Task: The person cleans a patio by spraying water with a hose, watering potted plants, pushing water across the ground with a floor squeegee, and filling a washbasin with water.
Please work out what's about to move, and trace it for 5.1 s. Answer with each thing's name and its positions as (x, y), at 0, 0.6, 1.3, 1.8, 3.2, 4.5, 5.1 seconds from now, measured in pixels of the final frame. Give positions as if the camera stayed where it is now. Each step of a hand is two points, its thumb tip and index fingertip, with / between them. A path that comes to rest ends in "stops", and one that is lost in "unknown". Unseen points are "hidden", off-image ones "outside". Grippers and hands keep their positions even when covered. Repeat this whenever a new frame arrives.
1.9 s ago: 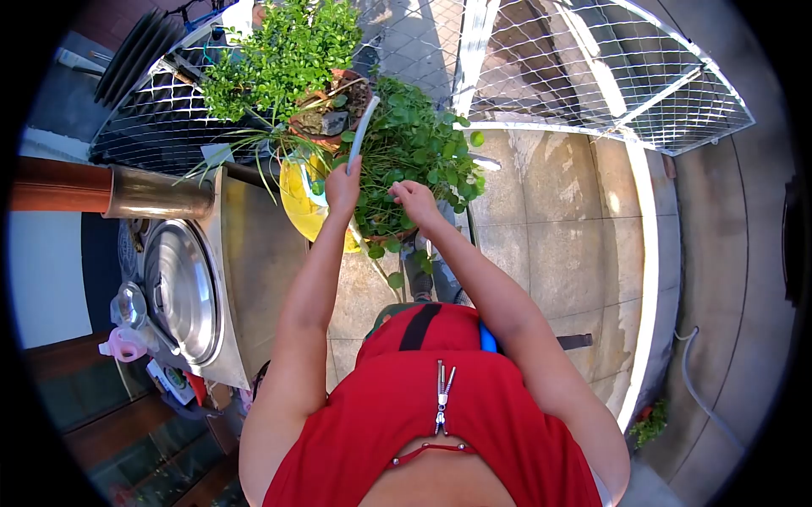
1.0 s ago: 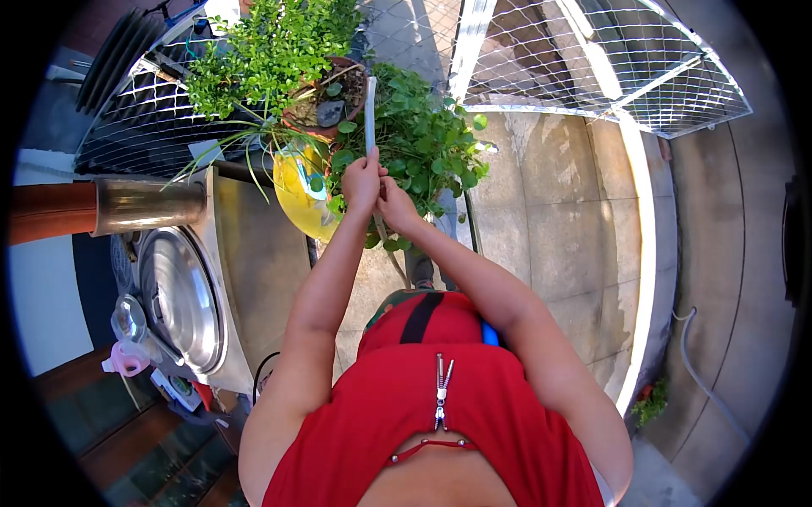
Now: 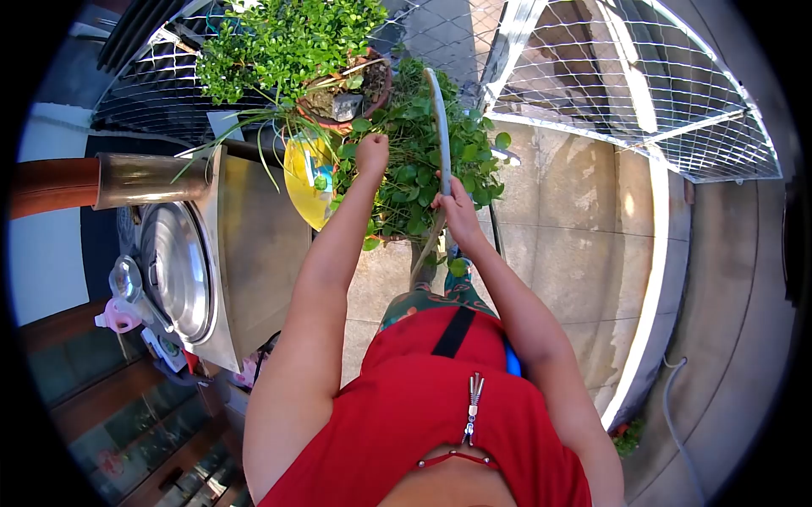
pale garden hose: (445, 184) (445, 190) (450, 182) (447, 184) (450, 185) (441, 191) (429, 195)
left hand: (385, 137)/(383, 141) (393, 93)/(396, 91) (397, 107)/(393, 105) (398, 98)/(398, 99) (395, 96)/(393, 94) (359, 107)/(363, 105) (378, 86)/(381, 84)
right hand: (444, 198)/(438, 175) (444, 205)/(435, 186) (451, 198)/(439, 179) (449, 199)/(436, 181) (453, 199)/(439, 182) (443, 207)/(428, 189) (431, 208)/(416, 191)

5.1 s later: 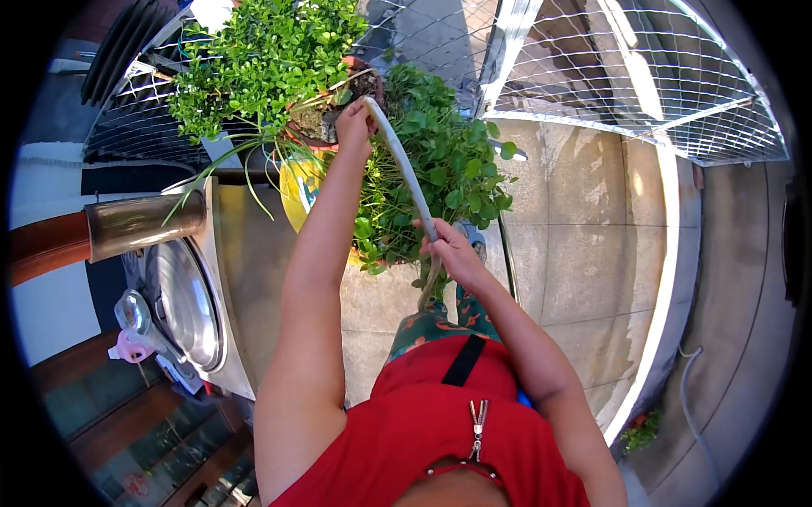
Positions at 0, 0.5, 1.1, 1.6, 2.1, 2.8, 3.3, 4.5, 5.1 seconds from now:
pale garden hose: (430, 228) (436, 215) (323, 232) (293, 260) (288, 260) (314, 324) (331, 389) (262, 288) (264, 256)
floor squeegee with blue handle: (506, 247) (506, 247) (506, 247) (500, 262) (506, 283) (513, 322) (527, 335) (465, 319) (432, 307)
left hand: (366, 104)/(369, 101) (394, 130)/(425, 136) (313, 191)/(324, 193) (286, 218)/(298, 221) (281, 198)/(290, 200) (319, 270)/(322, 258) (340, 351)/(337, 334) (239, 229)/(248, 227) (249, 200)/(256, 201)
right hand: (433, 243)/(416, 225) (436, 239)/(425, 216) (493, 253)/(506, 226) (497, 284)/(511, 260) (518, 319)/(527, 296) (522, 345)/(526, 318) (540, 353)/(534, 358) (478, 340)/(466, 346) (451, 331)/(438, 339)

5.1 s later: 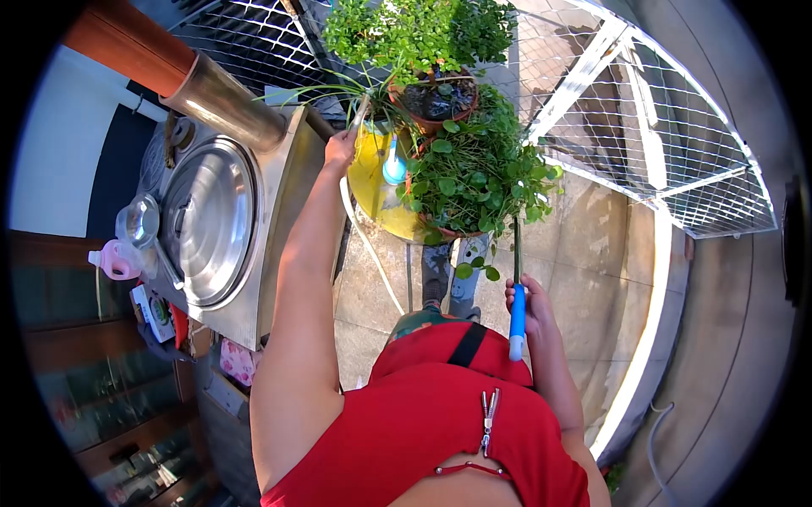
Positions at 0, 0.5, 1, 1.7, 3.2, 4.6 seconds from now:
pale garden hose: (344, 188) (344, 187) (344, 194) (351, 191) (353, 196) (388, 182)
floor squeegee with blue handle: (516, 247) (515, 241) (515, 239) (514, 234) (517, 238) (546, 262)
left hand: (357, 129)/(358, 136) (357, 132)/(357, 139) (357, 142)/(357, 149) (357, 130)/(353, 134) (363, 138)/(359, 141) (399, 111)/(397, 117)
right hand: (526, 273)/(512, 281) (524, 265)/(510, 272) (523, 263)/(517, 265) (521, 262)/(517, 264) (521, 267)/(519, 261) (550, 287)/(540, 292)

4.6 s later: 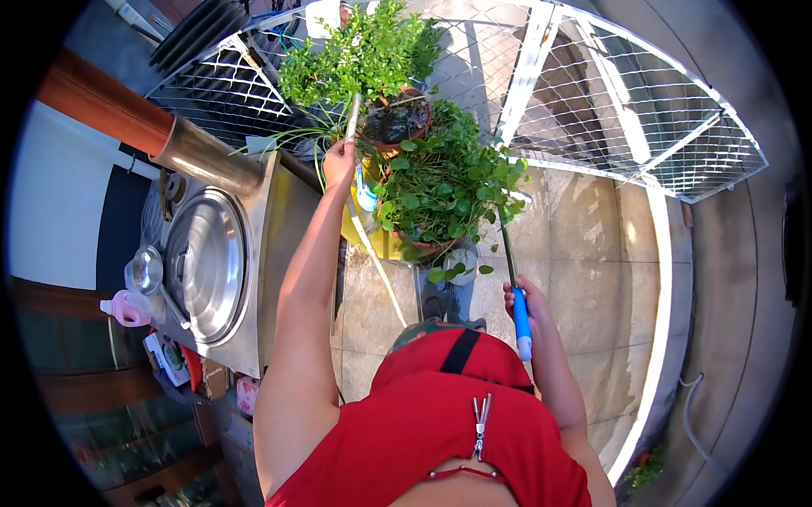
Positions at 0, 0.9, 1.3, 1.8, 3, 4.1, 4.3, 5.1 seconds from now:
pale garden hose: (351, 205) (337, 211) (328, 237) (307, 237) (304, 257) (366, 302) (371, 297) (378, 293)
floor squeegee with blue handle: (509, 251) (513, 252) (512, 254) (514, 254) (518, 256) (528, 266) stops
left hand: (350, 140)/(351, 145) (331, 128)/(339, 158) (317, 138)/(316, 157) (288, 161)/(296, 177) (270, 194)/(288, 207) (375, 234)/(367, 243) (379, 230)/(372, 239) (387, 228)/(382, 233)
right hand: (521, 276)/(512, 282) (523, 278)/(513, 287) (522, 279)/(511, 288) (524, 279)/(512, 287) (529, 283)/(518, 291) (538, 288)/(533, 294) (539, 288)/(533, 293) (546, 287)/(537, 293)

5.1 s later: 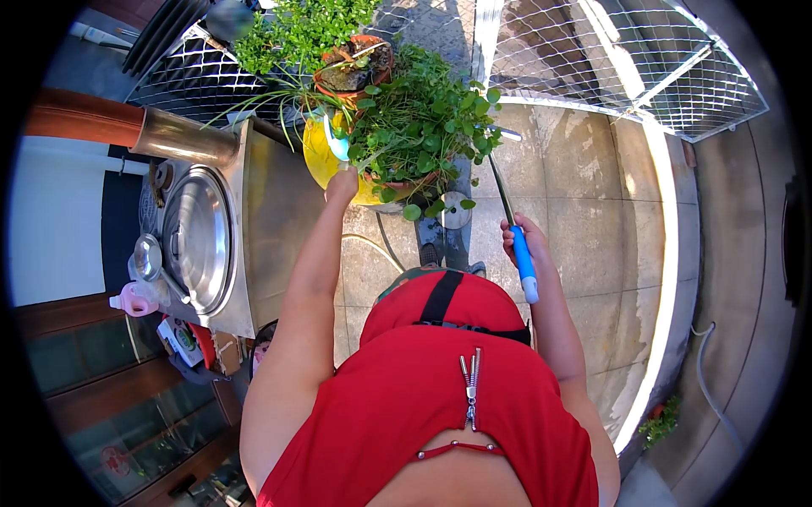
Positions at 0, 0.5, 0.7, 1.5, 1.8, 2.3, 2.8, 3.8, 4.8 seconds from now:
pale garden hose: (351, 236) (348, 238) (345, 240) (345, 237) (351, 243) (351, 240) (355, 229) (363, 209) (366, 175)
floor squeegee with blue handle: (501, 190) (502, 194) (513, 193) (555, 240) (558, 244) (559, 234) (547, 208) (537, 187) (528, 182)
left hand: (352, 170)/(349, 177) (347, 170)/(346, 180) (346, 170)/(344, 182) (359, 172)/(359, 192) (365, 177)/(366, 198) (365, 179)/(365, 200) (361, 158)/(363, 176) (362, 147)/(359, 162) (372, 102)/(377, 119)
right hand: (519, 212)/(510, 220) (516, 213)/(507, 222) (522, 217)/(519, 220) (558, 275)/(548, 274) (565, 277)/(555, 271) (569, 270)/(556, 274) (571, 253)/(560, 244) (571, 220)/(557, 214) (563, 217)/(548, 210)

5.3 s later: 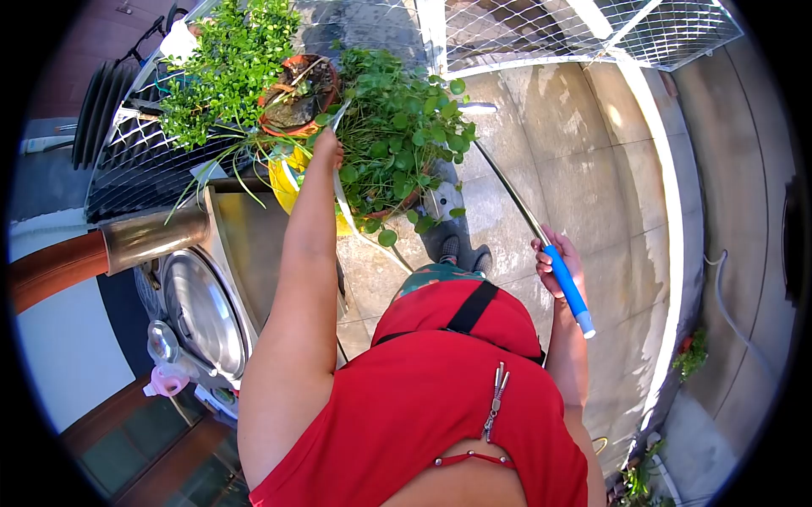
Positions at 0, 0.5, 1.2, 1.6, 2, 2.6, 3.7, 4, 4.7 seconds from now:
pale garden hose: (343, 203) (343, 195) (426, 257) (477, 302) (520, 283) (546, 239) (551, 255) (558, 290) (594, 369)
floor squeegee with blue handle: (515, 196) (502, 219) (533, 281) (548, 364) (555, 349) (577, 319) (577, 342) (558, 404) (581, 417)
left hand: (328, 126)/(338, 142) (340, 124)/(347, 147) (460, 204)/(451, 218) (531, 261)/(515, 271) (572, 246)/(558, 252) (585, 199)/(572, 209) (587, 237)/(575, 242) (605, 281)/(593, 280) (624, 369)/(615, 366)
right hand: (558, 234)/(541, 225) (515, 276)/(519, 256) (535, 353)/(541, 337) (530, 441)/(539, 429) (538, 421)/(546, 408) (560, 394)/(568, 380) (546, 414)/(558, 403) (504, 478)/(515, 471) (538, 451)/(550, 446)

